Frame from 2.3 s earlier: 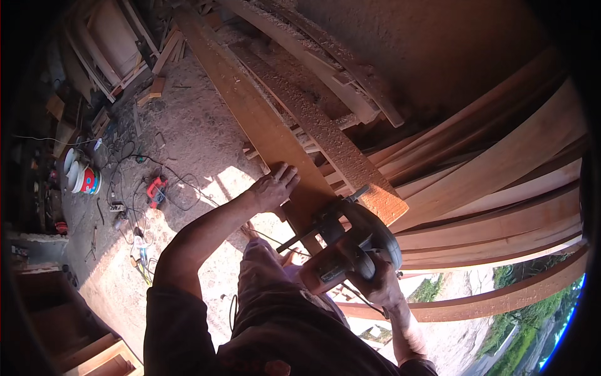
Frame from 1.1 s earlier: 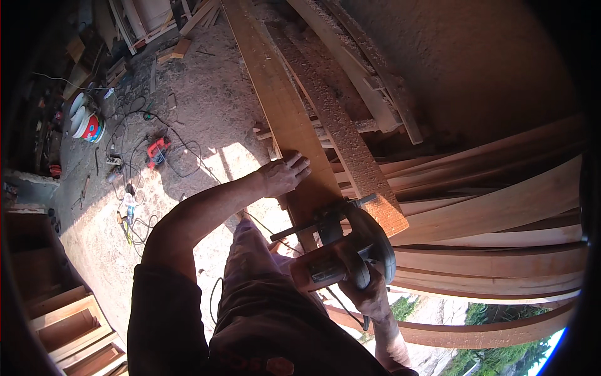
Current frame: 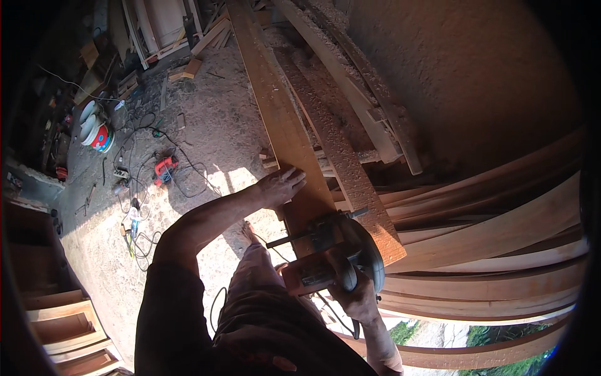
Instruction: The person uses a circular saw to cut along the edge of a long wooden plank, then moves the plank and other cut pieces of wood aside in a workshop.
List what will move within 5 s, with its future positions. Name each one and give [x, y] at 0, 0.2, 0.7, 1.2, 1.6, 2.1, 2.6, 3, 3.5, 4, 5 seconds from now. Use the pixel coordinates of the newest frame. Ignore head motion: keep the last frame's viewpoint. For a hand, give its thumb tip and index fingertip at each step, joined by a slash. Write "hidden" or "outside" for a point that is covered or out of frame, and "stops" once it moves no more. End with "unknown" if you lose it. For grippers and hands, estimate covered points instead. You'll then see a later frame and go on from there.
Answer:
circular saw: [335, 256] [334, 250] [331, 239] [326, 230] [322, 219] [318, 206] [311, 187] [307, 177] [300, 161] [293, 145] [280, 116]
long wooden plank: [285, 132] [284, 130] [279, 123] [279, 121] [278, 118] [276, 118] [266, 74] stops
left hand: [284, 205]/[303, 180] [278, 198]/[302, 183] [274, 203]/[292, 158] [270, 196]/[292, 160] [268, 189]/[291, 150] [264, 179]/[284, 142] [259, 157]/[249, 148] [282, 239]/[280, 240] [316, 276]/[325, 256] [299, 253]/[303, 244] [255, 199]/[257, 195]
right hand: [331, 287]/[335, 269] [330, 281]/[334, 265] [323, 268]/[330, 249] [319, 256]/[326, 236] [314, 243]/[321, 226] [309, 224]/[316, 212] [301, 200]/[309, 190] [301, 190]/[307, 176] [293, 174]/[301, 157] [285, 153]/[293, 149] [272, 118]/[279, 119]

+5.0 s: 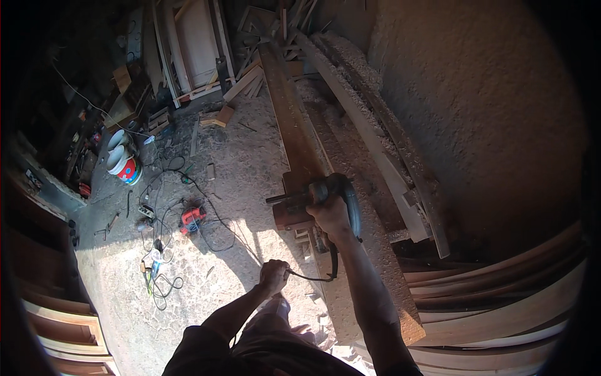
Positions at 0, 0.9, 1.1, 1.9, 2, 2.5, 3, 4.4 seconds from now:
circular saw: [317, 207] [308, 176] [307, 170] [300, 151] [299, 149] [296, 138] [292, 125] [284, 103]
left hand: [285, 275]/[286, 271] [267, 213]/[266, 203] [279, 200]/[280, 190] [261, 169]/[270, 178] [254, 161]/[269, 173] [270, 138]/[272, 157] [267, 125]/[269, 145] [262, 106]/[264, 123]
right hand: [310, 209]/[316, 208] [302, 178]/[307, 176] [300, 172]/[305, 170] [297, 153]/[299, 152] [296, 152]/[299, 150] [291, 138]/[296, 138] [287, 125]/[291, 127] [280, 102]/[282, 101]

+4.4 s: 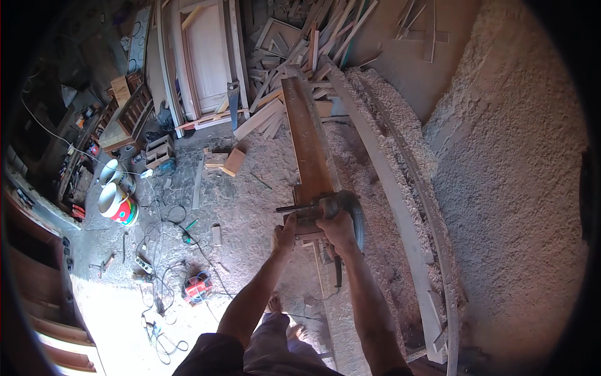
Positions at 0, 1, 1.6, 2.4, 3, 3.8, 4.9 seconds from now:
circular saw: [324, 216] [316, 181] [313, 167] [307, 147] [303, 133] [298, 119] [294, 102]
left hand: [293, 214]/[292, 230] [288, 180]/[288, 199] [287, 168]/[285, 186] [282, 148]/[282, 165] [280, 136]/[280, 152] [278, 121]/[278, 137] [274, 105]/[276, 119]
right hand: [320, 221]/[323, 219] [311, 184]/[315, 184] [309, 170]/[310, 167] [302, 146]/[304, 144] [299, 131]/[302, 132] [295, 117]/[298, 119] [292, 101]/[295, 102]

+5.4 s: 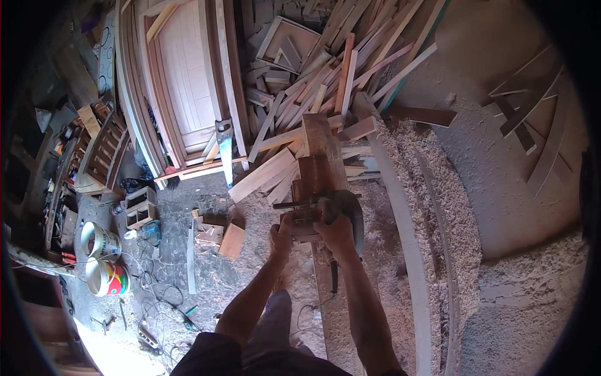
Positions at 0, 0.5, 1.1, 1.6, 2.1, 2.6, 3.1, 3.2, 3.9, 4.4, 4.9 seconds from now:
circular saw: [321, 214] [317, 198] [314, 178] [314, 168] [312, 157] [314, 156] [253, 242] [243, 264] [225, 313] [216, 286] [226, 283]
left hand: [287, 214]/[288, 226] [285, 197]/[287, 210] [282, 178]/[286, 191] [282, 168]/[285, 183] [281, 155]/[285, 170] [280, 164]/[282, 170] [219, 283]/[226, 266] [212, 307]/[217, 289] [248, 364]/[242, 363] [254, 364]/[248, 360] [251, 365]/[248, 361]
right hand: [317, 224]/[323, 221] [315, 206]/[319, 202] [310, 183]/[316, 181] [309, 172]/[313, 168] [307, 159]/[311, 157] [309, 173]/[316, 164] [244, 280]/[247, 262] [233, 301]/[235, 280] [227, 322]/[225, 315] [229, 307]/[225, 302] [238, 304]/[239, 302]

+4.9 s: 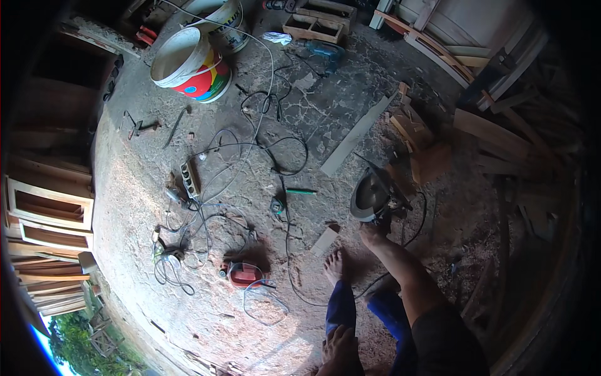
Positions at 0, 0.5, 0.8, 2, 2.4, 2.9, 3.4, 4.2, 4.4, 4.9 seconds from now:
circular saw: [377, 196] [366, 203] [365, 201] [385, 246] stops
left hand: [358, 340]/[353, 329] [354, 343]/[350, 334] [352, 339]/[348, 329] outside outside unknown
right hand: [367, 230]/[369, 227] [351, 237]/[349, 235] [338, 248]/[341, 245] outside outside unknown

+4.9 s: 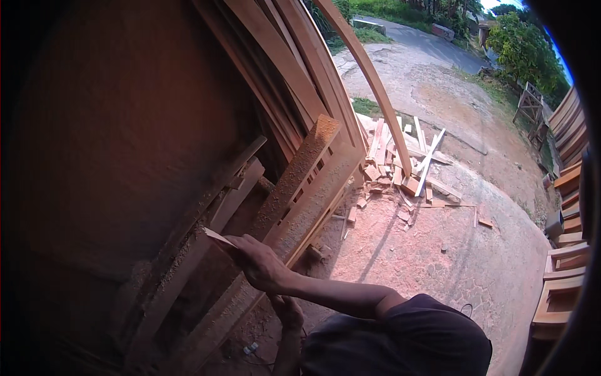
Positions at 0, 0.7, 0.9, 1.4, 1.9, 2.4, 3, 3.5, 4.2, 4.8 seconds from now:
long wooden plank: [272, 252] [272, 252] [272, 252] [272, 252] [254, 284] [265, 243] [336, 173] [327, 126] [314, 49] [328, 47]
thin wooden strip: [225, 243] [358, 221] [408, 177] [431, 155] stops
left hand: [282, 293]/[274, 283] [342, 259]/[312, 235] [306, 296]/[288, 288] [240, 365]/[247, 362] [205, 367]/[215, 359] [188, 332]/[196, 321] [202, 261]/[212, 245] [212, 138]/[219, 132] [315, 49]/[307, 54] [332, 101]/[329, 105]
right hand: [231, 254]/[222, 234] [336, 186]/[330, 156] [387, 135]/[377, 118] [344, 196]/[336, 179] [257, 286]/[259, 276] [274, 268]/[269, 253] [348, 189]/[344, 184] [357, 156]/[354, 149] [383, 142]/[383, 136] [378, 161]/[378, 164]

